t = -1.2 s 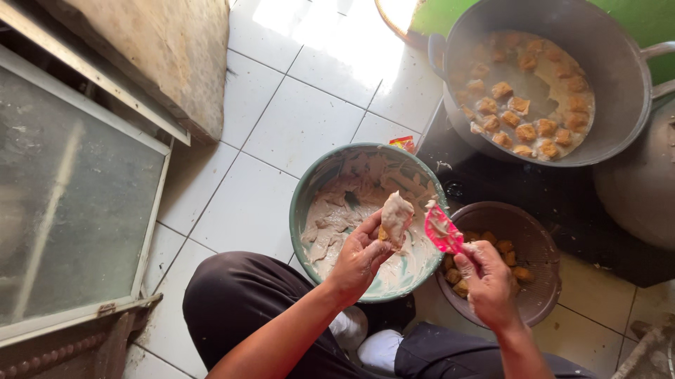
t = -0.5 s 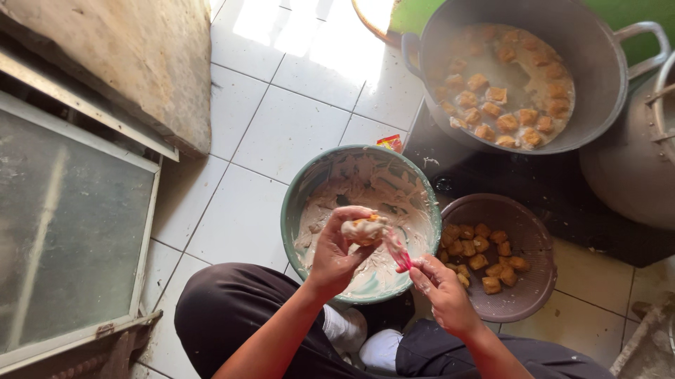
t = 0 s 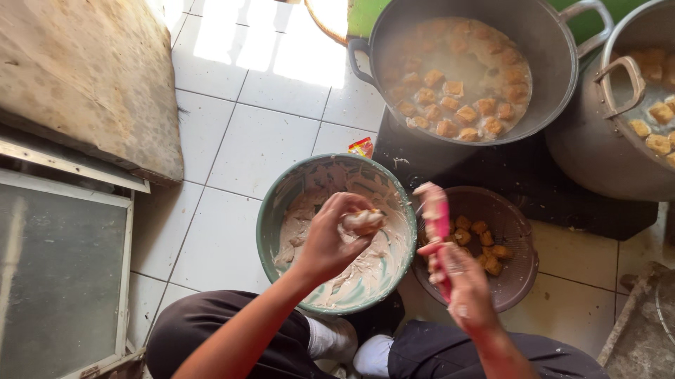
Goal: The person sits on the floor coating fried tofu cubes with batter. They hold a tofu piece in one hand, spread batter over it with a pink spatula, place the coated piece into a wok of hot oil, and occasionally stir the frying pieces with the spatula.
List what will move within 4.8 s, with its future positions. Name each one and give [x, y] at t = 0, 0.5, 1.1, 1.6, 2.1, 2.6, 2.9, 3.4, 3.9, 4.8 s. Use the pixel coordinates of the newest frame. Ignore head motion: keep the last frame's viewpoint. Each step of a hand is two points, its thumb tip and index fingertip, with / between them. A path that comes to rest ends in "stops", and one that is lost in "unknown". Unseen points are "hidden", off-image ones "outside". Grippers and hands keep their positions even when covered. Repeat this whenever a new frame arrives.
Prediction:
pink spatula: [438, 234] [559, 220] [477, 218] [355, 243] [369, 262] [394, 277] [380, 225] [514, 81] [512, 98] [487, 105]
left hand: [372, 234]/[364, 207] [477, 134]/[472, 85] [357, 266]/[361, 245] outside/[331, 362] outside [336, 360]/[346, 354] [336, 330]/[341, 323] [379, 324]/[377, 318] [369, 318]/[373, 305] [366, 316]/[371, 305]
right hand: [448, 248]/[424, 252] [564, 241]/[528, 235] [452, 221]/[439, 229] [374, 259]/[371, 252] [386, 267]/[388, 266] [410, 271]/[412, 271] [412, 230]/[414, 233] [548, 104]/[538, 90] [546, 101]/[540, 101] [516, 106]/[507, 102]

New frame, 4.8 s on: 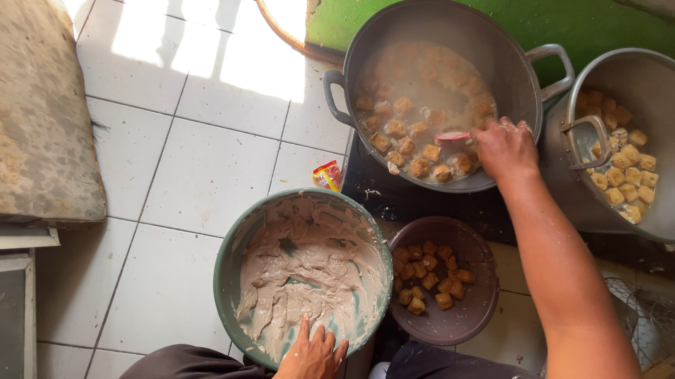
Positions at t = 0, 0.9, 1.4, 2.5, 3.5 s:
pink spatula: [456, 137] [451, 163] [435, 121] [429, 145] [393, 113]
right hand: [484, 141]/[475, 136] [484, 162]/[472, 157] [467, 133]/[456, 126] [465, 148]/[449, 142] [426, 130]/[412, 118]

